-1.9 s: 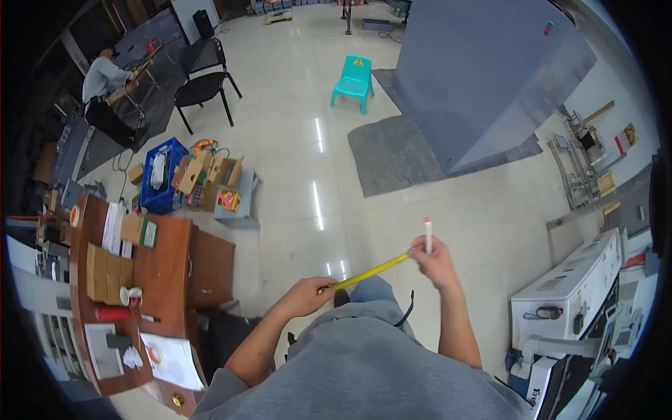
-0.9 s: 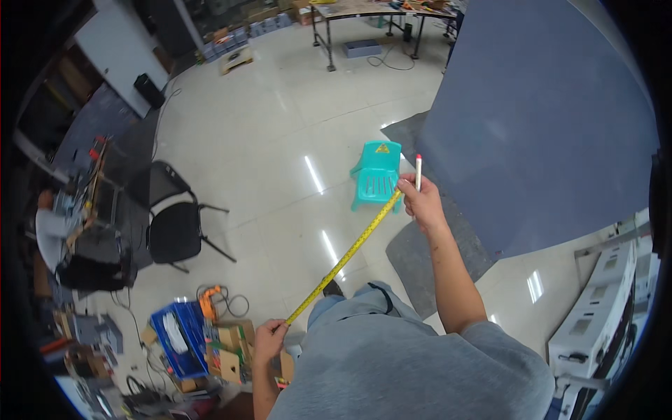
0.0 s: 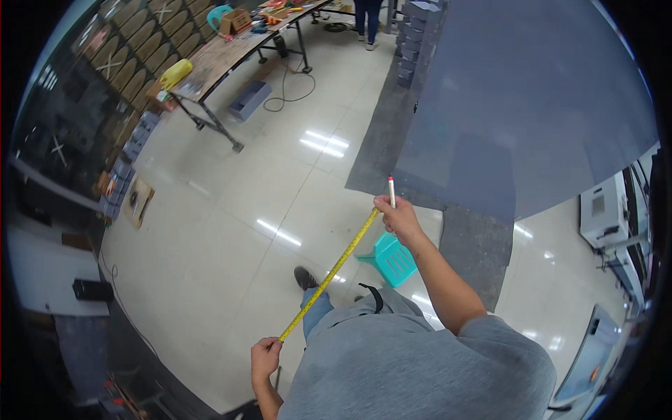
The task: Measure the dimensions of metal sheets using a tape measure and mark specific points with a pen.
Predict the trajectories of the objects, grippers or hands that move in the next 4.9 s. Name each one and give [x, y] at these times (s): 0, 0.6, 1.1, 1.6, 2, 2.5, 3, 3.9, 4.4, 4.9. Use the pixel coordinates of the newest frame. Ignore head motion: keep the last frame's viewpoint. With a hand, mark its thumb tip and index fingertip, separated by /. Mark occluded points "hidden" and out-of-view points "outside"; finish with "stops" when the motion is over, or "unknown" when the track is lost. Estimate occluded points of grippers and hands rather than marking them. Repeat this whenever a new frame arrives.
yellow tape measure: [330, 277] [325, 182] [376, 108] outside [477, 7] outside outside [486, 2] stops
white marker pen with red cap: [392, 192] [424, 168] [469, 84] hidden hidden hidden hidden hidden hidden hidden
left hand: [278, 343]/[279, 342] [249, 194]/[250, 195] [304, 132]/[305, 135] [405, 67]/[408, 71] [424, 74]/[428, 80] [432, 70]/[436, 77] [436, 65]/[441, 69] [444, 70]/[447, 74] stops
right hand: [378, 203]/[377, 204] [408, 163]/[406, 165] [450, 75]/[455, 77] outside outside outside outside outside stops

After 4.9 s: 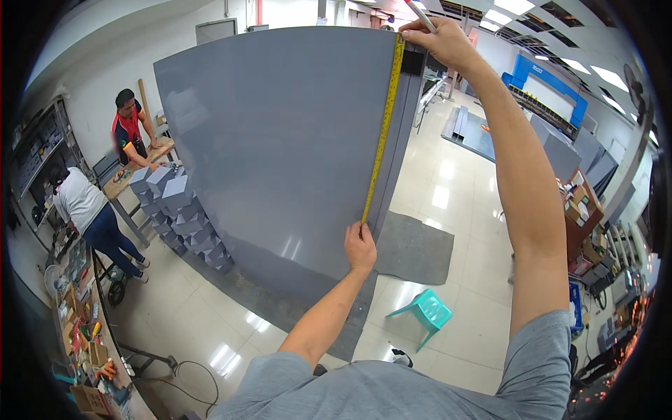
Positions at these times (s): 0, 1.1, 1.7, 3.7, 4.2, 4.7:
yellow tape measure: [384, 131] [380, 142] [366, 178] [381, 194] [379, 198] [384, 200]
left hand: [364, 226]/[364, 224] [361, 228]/[364, 227] [347, 253]/[351, 252] [353, 273]/[355, 274] [356, 269]/[357, 268] [358, 271]/[361, 270]
right hand: [402, 34]/[399, 31] [426, 47]/[416, 47] [384, 64]/[389, 64] unknown

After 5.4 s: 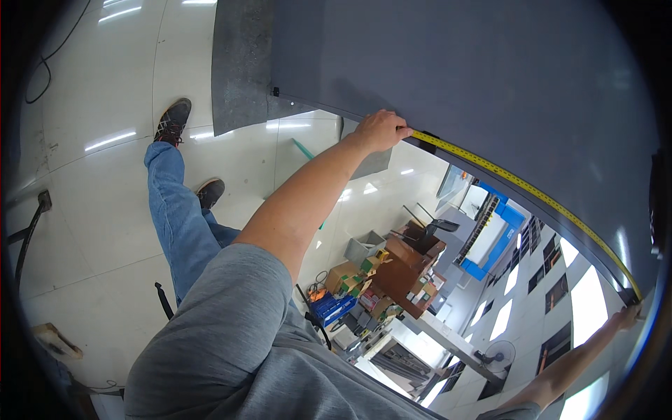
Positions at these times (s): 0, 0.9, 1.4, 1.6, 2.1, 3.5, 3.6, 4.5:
yellow tape measure: [536, 192] [532, 202] [533, 202] [533, 203] [530, 205] [536, 204] stops

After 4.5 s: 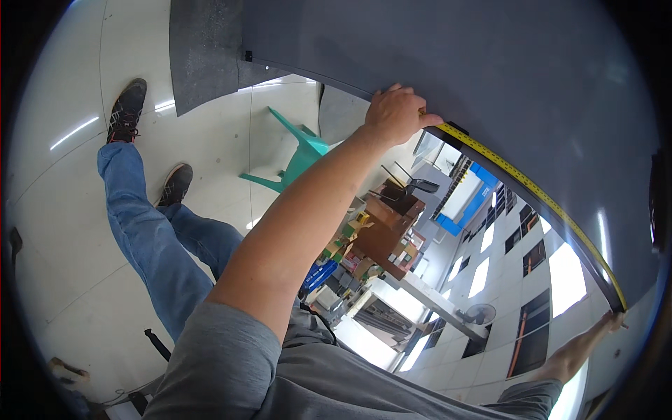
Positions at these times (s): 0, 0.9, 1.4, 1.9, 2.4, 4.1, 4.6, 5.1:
yellow tape measure: [544, 196] [547, 189] [544, 188] [544, 188] [544, 193] [493, 161] [489, 137] [524, 197]
left hand: [434, 120]/[412, 118] [429, 119]/[415, 117] [427, 119]/[414, 117] [425, 119]/[412, 118] [427, 120]/[412, 118] [403, 114]/[390, 109] [398, 89]/[384, 83] [414, 119]/[394, 118]

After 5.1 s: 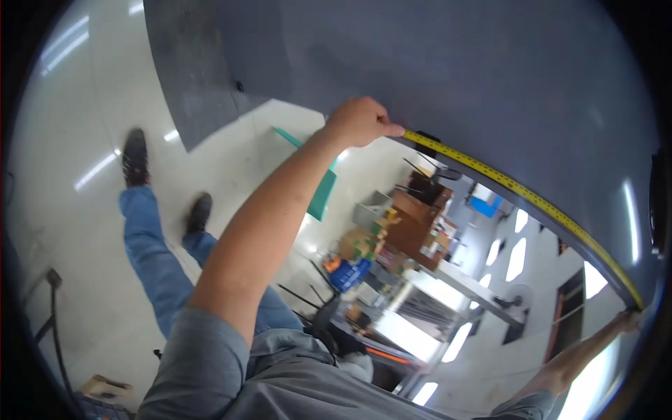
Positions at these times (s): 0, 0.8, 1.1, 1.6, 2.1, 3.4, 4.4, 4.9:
yellow tape measure: [530, 196] [549, 185] [552, 184] [562, 176] [551, 182] [542, 213] [533, 204] [533, 259]
left hand: [402, 135]/[384, 135] [416, 134]/[395, 123] [420, 131]/[397, 125] unknown

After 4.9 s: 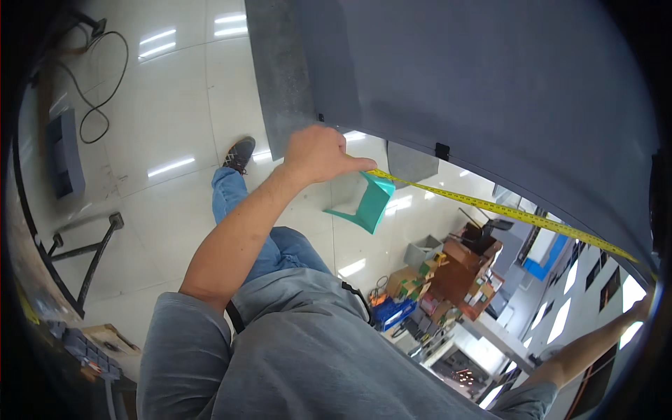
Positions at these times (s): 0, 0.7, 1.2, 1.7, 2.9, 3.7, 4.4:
yellow tape measure: [514, 213] [545, 197] [537, 185] [559, 185] [539, 171] [560, 177] [549, 169]
left hand: [367, 164]/[332, 162] [423, 148]/[415, 150] [433, 144]/[423, 147] [436, 140]/[426, 143] [406, 130]/[404, 133] [418, 134]/[404, 137] [358, 120]/[329, 127]

